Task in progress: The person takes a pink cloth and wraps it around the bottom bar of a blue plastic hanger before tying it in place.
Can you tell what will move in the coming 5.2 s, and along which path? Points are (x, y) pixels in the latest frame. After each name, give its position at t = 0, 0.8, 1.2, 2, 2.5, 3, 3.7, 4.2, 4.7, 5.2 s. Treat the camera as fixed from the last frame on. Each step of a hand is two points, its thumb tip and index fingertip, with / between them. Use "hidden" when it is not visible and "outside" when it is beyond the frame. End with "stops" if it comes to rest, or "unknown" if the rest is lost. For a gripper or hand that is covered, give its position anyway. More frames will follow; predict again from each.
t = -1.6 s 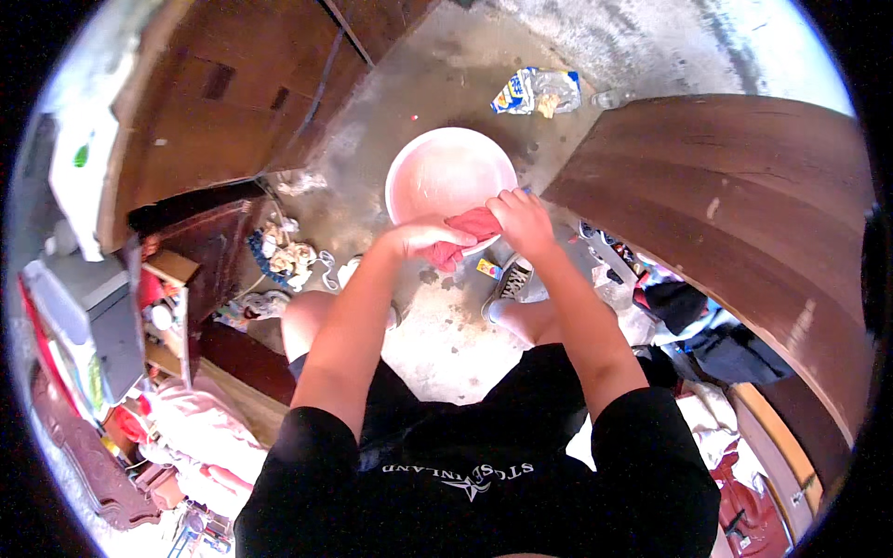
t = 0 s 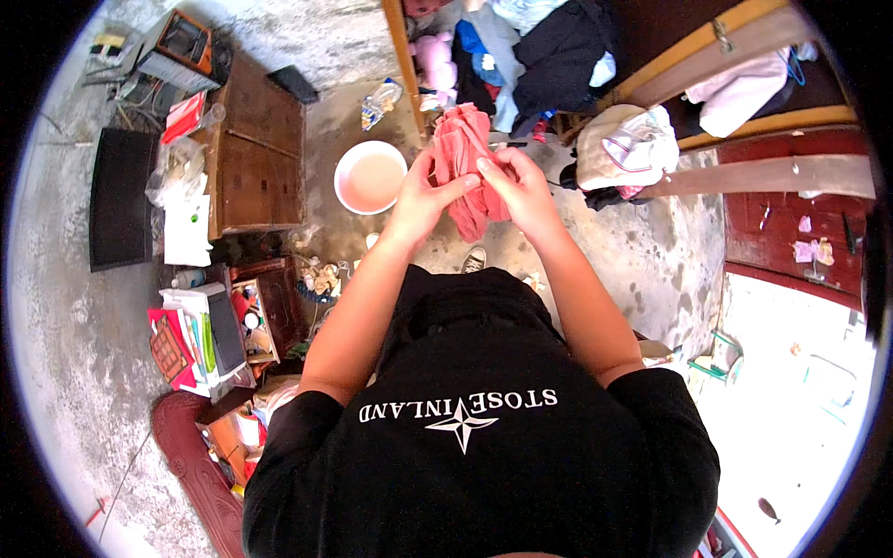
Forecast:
pink cloth: (466, 167) (554, 118) (581, 119) (589, 117) (585, 119) (607, 86) (632, 121) (654, 140) stops
left hand: (472, 175)/(455, 152) (527, 91)/(529, 94) (561, 97)/(561, 86) (580, 114)/(580, 98) (588, 103)/(586, 110) (601, 84)/(601, 89) unknown
right hand: (482, 163)/(483, 166) (598, 123)/(583, 119) (616, 123)/(604, 114) (620, 123)/(614, 116) (596, 128)/(598, 108) (594, 113)/(630, 79) (647, 118)/(643, 99) (664, 139)/(657, 120) (665, 138)/(657, 116) (662, 138)/(654, 111)

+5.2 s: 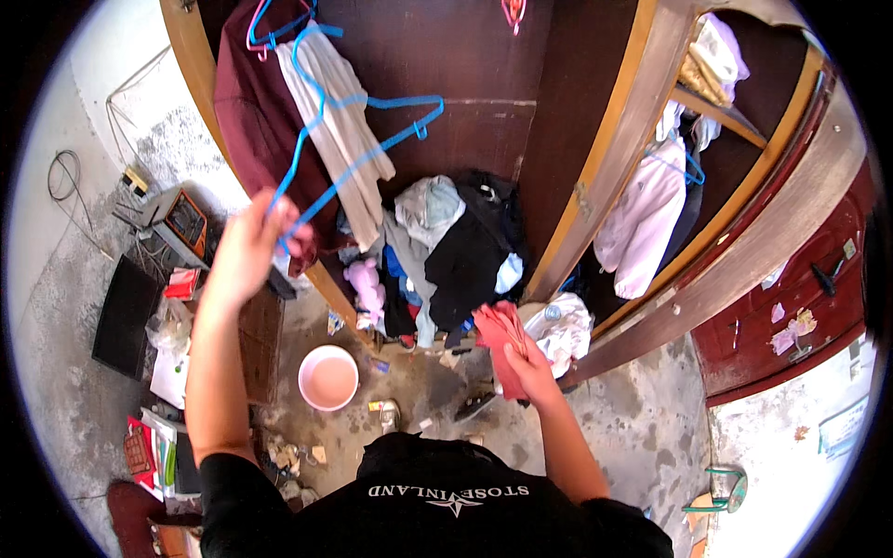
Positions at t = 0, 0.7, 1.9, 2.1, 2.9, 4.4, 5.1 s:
pink cloth: (502, 343) (353, 367) (422, 346) (405, 366) (371, 368) (369, 385) (358, 379)
blue plastic hanger: (349, 133) (359, 342) (359, 375) (367, 374) (379, 369) (375, 361) (364, 346)
left hand: (287, 201)/(294, 216) (314, 390)/(313, 407) (309, 415)/(314, 434) (316, 415)/(319, 434) (340, 411)/(338, 426) (347, 418)/(349, 423) (337, 399)/(343, 420)
right hand: (506, 345)/(504, 318) (380, 397)/(357, 368) (445, 368)/(430, 349) (436, 379)/(422, 362) (385, 380)/(396, 364) (397, 378)/(377, 368) (378, 373)/(363, 365)

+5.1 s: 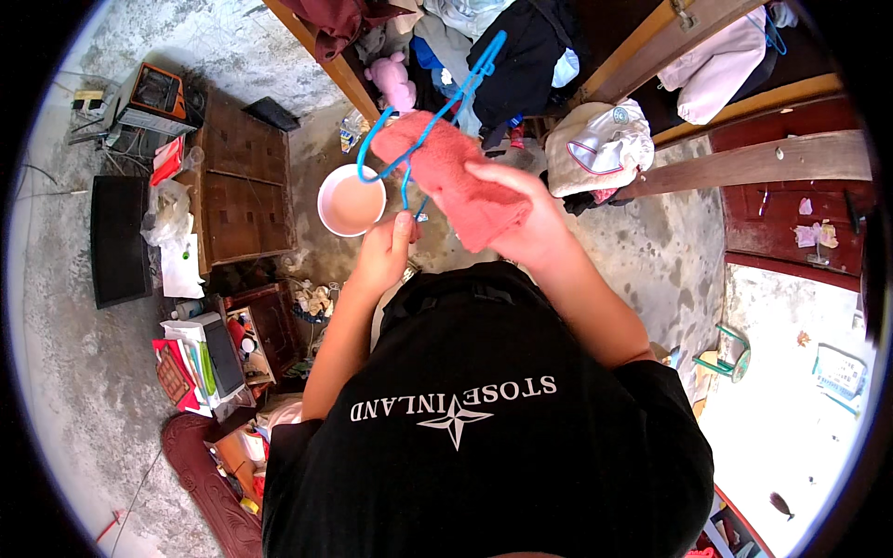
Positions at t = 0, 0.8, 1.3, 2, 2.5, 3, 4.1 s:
pink cloth: (452, 176) (529, 128) (564, 116) (489, 141) (549, 111) (493, 143) (544, 126)
blue plastic hanger: (431, 139) (452, 157) (453, 161) (465, 139) (449, 163) (473, 139) (445, 177)
left hand: (403, 214)/(409, 241) (404, 225)/(396, 252) (401, 230)/(395, 260) (415, 202)/(410, 235) (399, 228)/(397, 256) (426, 203)/(426, 235) (401, 239)/(399, 269)
right hand: (485, 162)/(454, 155) (564, 123)/(544, 108) (591, 111)/(573, 93) (527, 149)/(505, 120) (578, 110)/(560, 94) (528, 139)/(497, 113) (574, 131)/(557, 111)

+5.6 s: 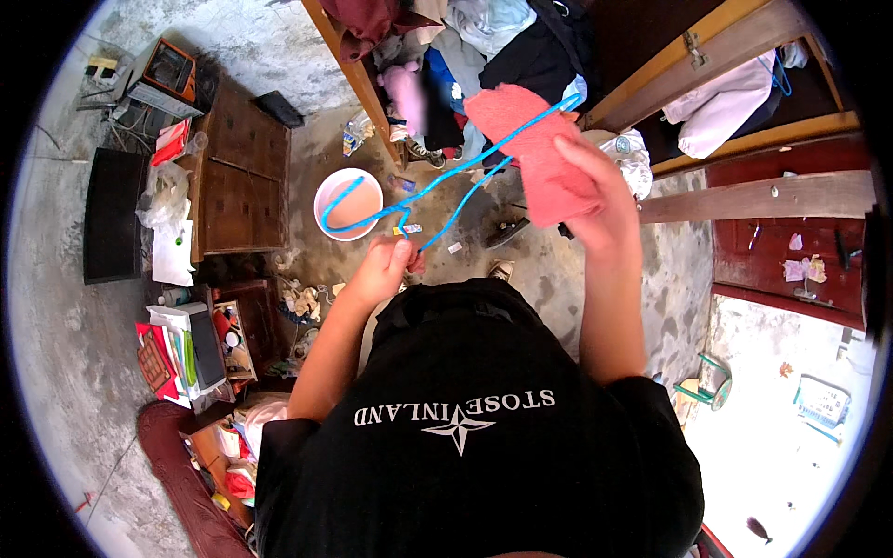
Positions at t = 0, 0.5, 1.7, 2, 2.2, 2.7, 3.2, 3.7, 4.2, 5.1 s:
pink cloth: (537, 146) (553, 136) (491, 172) (562, 145) (552, 153) (585, 159) (503, 189) (544, 166) (581, 146) (583, 146)
blue plastic hanger: (449, 181) (444, 183) (472, 165) (469, 174) (467, 186) (460, 198) (478, 168) (478, 181) (466, 192) (463, 185)
left hand: (408, 238)/(408, 266) (389, 240)/(388, 264) (428, 216)/(421, 243) (413, 233)/(402, 264) (417, 244)/(404, 271) (408, 250)/(401, 278) (434, 226)/(424, 257) (432, 244)/(416, 273) (418, 248)/(404, 274) (416, 240)/(409, 271)
right hand: (576, 142)/(560, 121) (574, 138)/(562, 112) (526, 180)/(503, 132) (591, 146)/(577, 111) (587, 150)/(575, 127) (613, 152)/(599, 128) (527, 178)/(499, 143) (577, 156)/(561, 130) (609, 144)/(593, 120) (608, 134)/(590, 118)

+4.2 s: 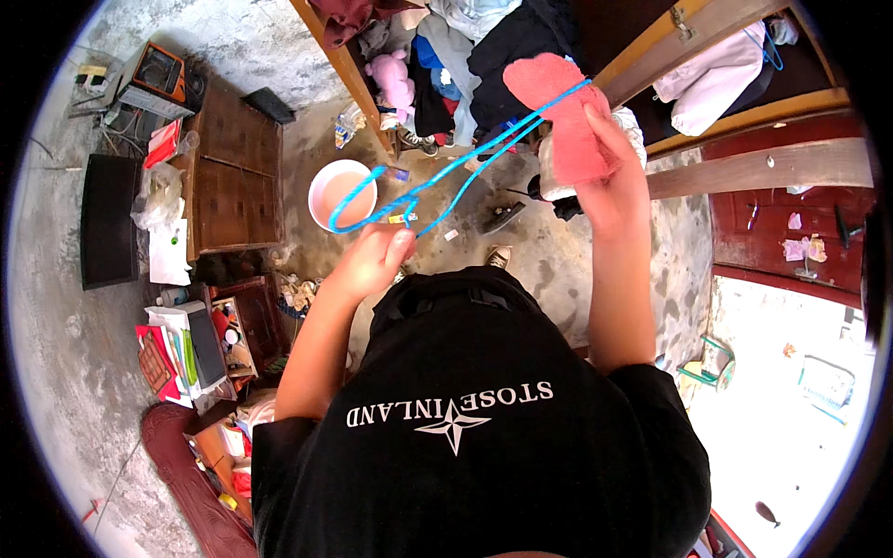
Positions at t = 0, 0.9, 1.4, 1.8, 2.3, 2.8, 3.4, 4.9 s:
pink cloth: (567, 116) (570, 116) (526, 123) (473, 149) (542, 123) (454, 169) (573, 114) (480, 134)
blue plastic hanger: (455, 170) (452, 165) (445, 156) (464, 138) (450, 162) (460, 130) (457, 154) (482, 148)
left hand: (408, 228)/(396, 257) (407, 221)/(401, 255) (412, 215)/(402, 246) (424, 199)/(410, 234) (411, 223)/(403, 257) (429, 202)/(424, 241) (410, 214)/(396, 249) (438, 200)/(417, 245)
right hand: (595, 111)/(578, 90) (594, 103)/(575, 89) (548, 119)/(529, 99) (501, 139)/(476, 124) (567, 116)/(552, 104) (487, 154)/(464, 134) (598, 106)/(586, 89) (484, 160)/(498, 143)

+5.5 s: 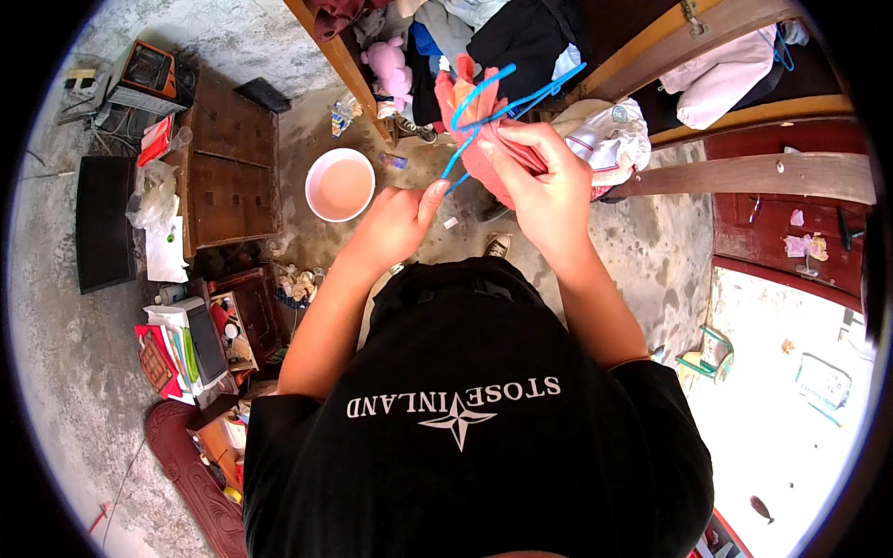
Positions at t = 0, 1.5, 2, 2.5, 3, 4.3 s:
pink cloth: (487, 137) (442, 140) (484, 155) (497, 143) (441, 163) (423, 179)
blue plastic hanger: (484, 128) (471, 90) (429, 129) (406, 147) (423, 138) (432, 133)
left hand: (441, 184)/(418, 225) (430, 181)/(438, 192) (395, 196)/(409, 196) (413, 200)/(423, 207) (432, 201)/(430, 201) (435, 214)/(416, 223)
right hand: (488, 146)/(500, 135) (472, 183)/(465, 170) (495, 186)/(499, 176) (514, 177)/(509, 167) (464, 210)/(453, 188) (458, 212)/(448, 195)

